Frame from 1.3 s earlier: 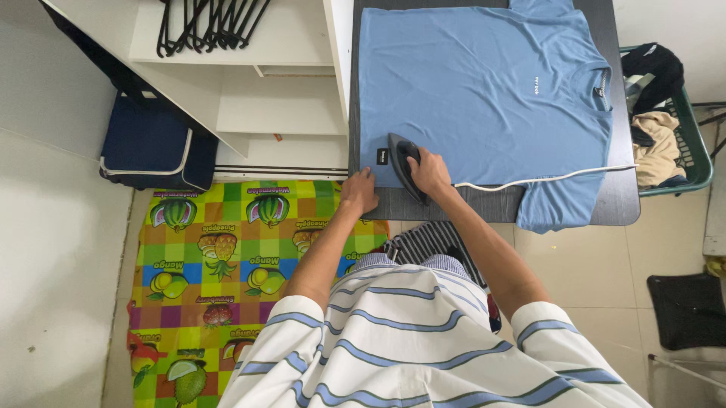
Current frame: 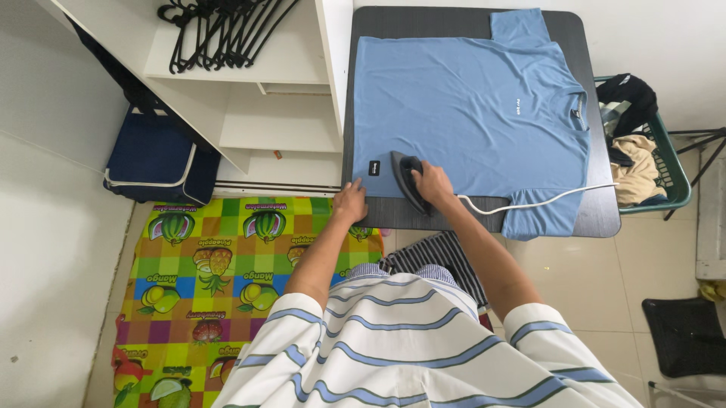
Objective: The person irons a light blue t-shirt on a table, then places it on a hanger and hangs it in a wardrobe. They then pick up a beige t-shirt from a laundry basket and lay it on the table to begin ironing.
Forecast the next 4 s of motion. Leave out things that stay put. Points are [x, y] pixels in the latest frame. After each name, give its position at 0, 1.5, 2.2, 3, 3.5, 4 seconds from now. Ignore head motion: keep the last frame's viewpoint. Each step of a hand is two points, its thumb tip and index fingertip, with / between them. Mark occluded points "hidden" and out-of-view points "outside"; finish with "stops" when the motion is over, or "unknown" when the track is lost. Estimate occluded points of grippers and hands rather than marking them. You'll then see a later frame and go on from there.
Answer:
dark gray clothes iron: [410, 180] [481, 166] [545, 148] [594, 143] [588, 96] [584, 91]
left hand: [365, 207]/[362, 189] [393, 198]/[382, 166] [471, 176]/[468, 145] [478, 172]/[473, 142] [484, 138]/[495, 104] [488, 132]/[498, 103]
right hand: [414, 171]/[422, 168] [488, 158]/[494, 155] [552, 136]/[558, 135] [601, 134]/[609, 134] [595, 89]/[599, 89] [593, 84]/[603, 79]

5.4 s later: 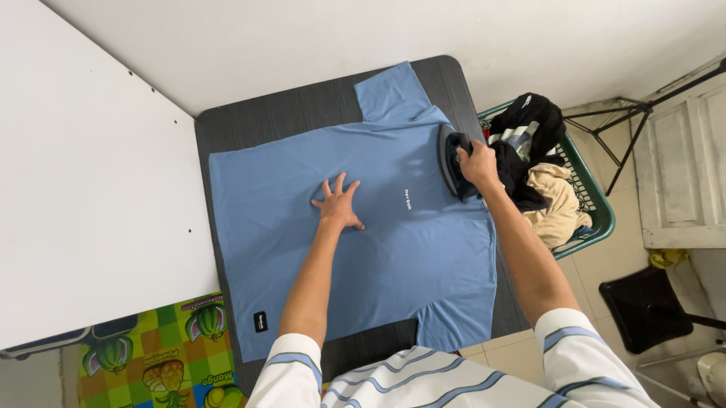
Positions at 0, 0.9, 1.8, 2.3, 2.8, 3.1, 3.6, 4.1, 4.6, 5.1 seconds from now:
dark gray clothes iron: [456, 161] [443, 200] [474, 272] [474, 292] [478, 292] [481, 289] [417, 297] [367, 291] [366, 286] [327, 278]
left hand: [362, 233]/[359, 185] [362, 233]/[360, 185] [384, 275]/[378, 249] [430, 308]/[424, 277] [412, 327]/[397, 298] [379, 331]/[358, 306] [319, 329]/[293, 304] [301, 330]/[276, 302] [291, 329]/[267, 296] [269, 312]/[259, 268]
right hand: [459, 149]/[470, 148] [448, 194]/[457, 190] [482, 269]/[490, 259] [480, 288]/[487, 283] [484, 286]/[493, 279] [486, 283]/[494, 273] [420, 295]/[427, 284] [366, 283]/[375, 275] [368, 276]/[379, 270] [330, 269]/[340, 264]

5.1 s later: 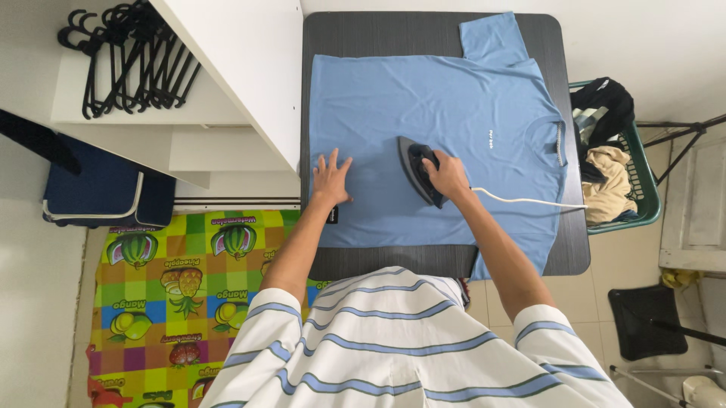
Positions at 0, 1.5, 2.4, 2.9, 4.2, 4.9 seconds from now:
dark gray clothes iron: [420, 170] [432, 128] [382, 99] [360, 91] [455, 91] [428, 138]
left hand: [350, 202]/[347, 159] [354, 174]/[343, 128] [342, 153]/[336, 103] [347, 146]/[336, 102] [349, 141]/[339, 96] [344, 141]/[345, 111]
right hand: [427, 160]/[434, 159] [437, 116]/[444, 118] [384, 88]/[392, 87] [362, 82]/[368, 79] [462, 78]/[469, 79] [434, 129]/[442, 127]

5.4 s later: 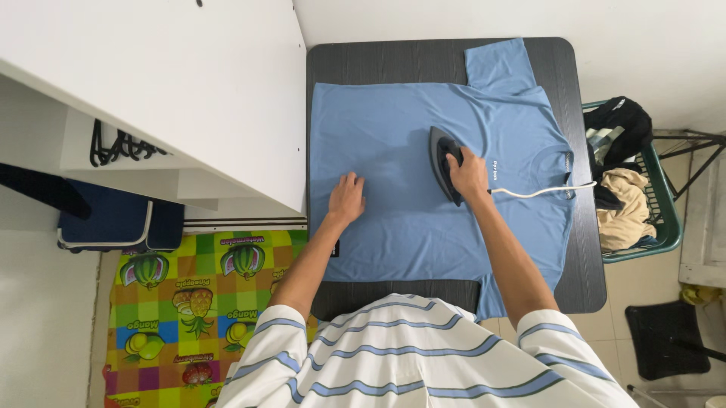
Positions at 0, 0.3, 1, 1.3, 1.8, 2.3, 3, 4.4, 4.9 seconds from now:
dark gray clothes iron: [446, 164] [421, 202] [397, 222] [403, 236] [458, 256] [526, 260] [593, 262] [613, 263] [639, 252]
left hand: [361, 199]/[360, 178] [358, 206]/[357, 181] [349, 253]/[344, 211] [349, 253]/[344, 211] [360, 244]/[348, 205] [425, 264]/[417, 221] [443, 263]/[430, 222] [508, 278]/[508, 240] [524, 267]/[504, 236]
right hand: [449, 153]/[458, 151] [427, 191]/[434, 187] [406, 212]/[415, 211] [413, 226]/[421, 219] [462, 238]/[466, 236] [528, 244]/[537, 238] [588, 243]/[596, 242] [603, 248]/[608, 241] [633, 243]/[623, 236]

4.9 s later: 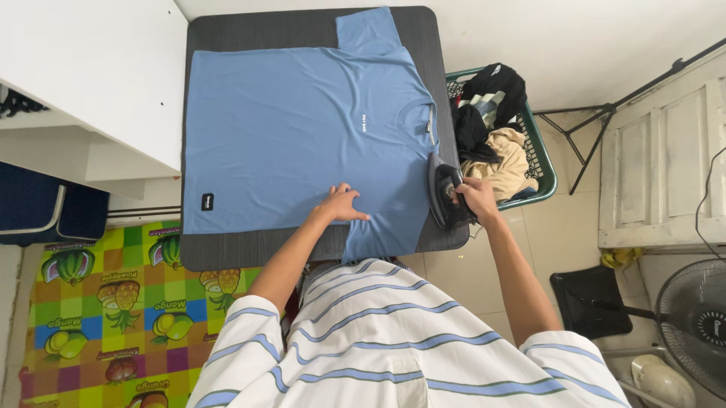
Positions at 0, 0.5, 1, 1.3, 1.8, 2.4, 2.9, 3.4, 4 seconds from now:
dark gray clothes iron: [447, 193] [461, 95] [460, 58] [459, 54] [463, 56] [465, 46] stops
light blue t-shirt: [311, 136] [311, 136] [311, 136] [311, 136] [311, 136] [334, 173] [340, 159] [345, 153] [350, 152]
left hand: [366, 220]/[356, 196] [410, 155]/[405, 135] [461, 91]/[449, 72] [465, 95]/[454, 74] [465, 108]/[463, 75] [344, 136]/[348, 120] [311, 143]/[308, 114] [307, 130]/[291, 105] [292, 141]/[283, 112]
right hand: [457, 190]/[453, 186] [462, 131]/[466, 109] [448, 96]/[454, 79] [456, 95]/[458, 81] [455, 90]/[460, 86] [418, 158]/[423, 137] [379, 161]/[397, 138] [365, 120]/[382, 97] [368, 170]/[384, 145]

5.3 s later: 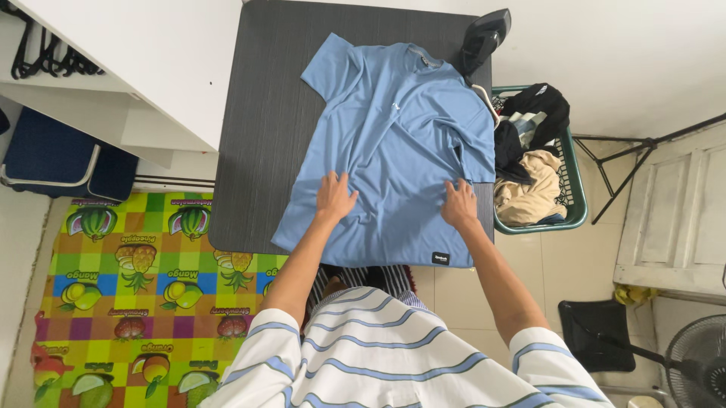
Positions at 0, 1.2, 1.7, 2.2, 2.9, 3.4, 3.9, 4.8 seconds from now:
light blue t-shirt: [391, 159] [382, 160] [362, 135] [360, 127] [350, 144] [358, 150] [360, 161] [360, 161]
left hand: [357, 194]/[344, 178] [340, 134]/[326, 103] [315, 92]/[286, 64] [310, 79]/[286, 51] [314, 166]/[301, 147] [337, 213]/[323, 191] [330, 215]/[319, 202] [187, 263]/[188, 260]
right hand: [444, 208]/[446, 183] [422, 140]/[435, 122] [399, 106]/[413, 78] [403, 100]/[419, 76] [400, 182]/[417, 161] [414, 211]/[426, 191] [417, 216]/[421, 198] [273, 231]/[273, 223]

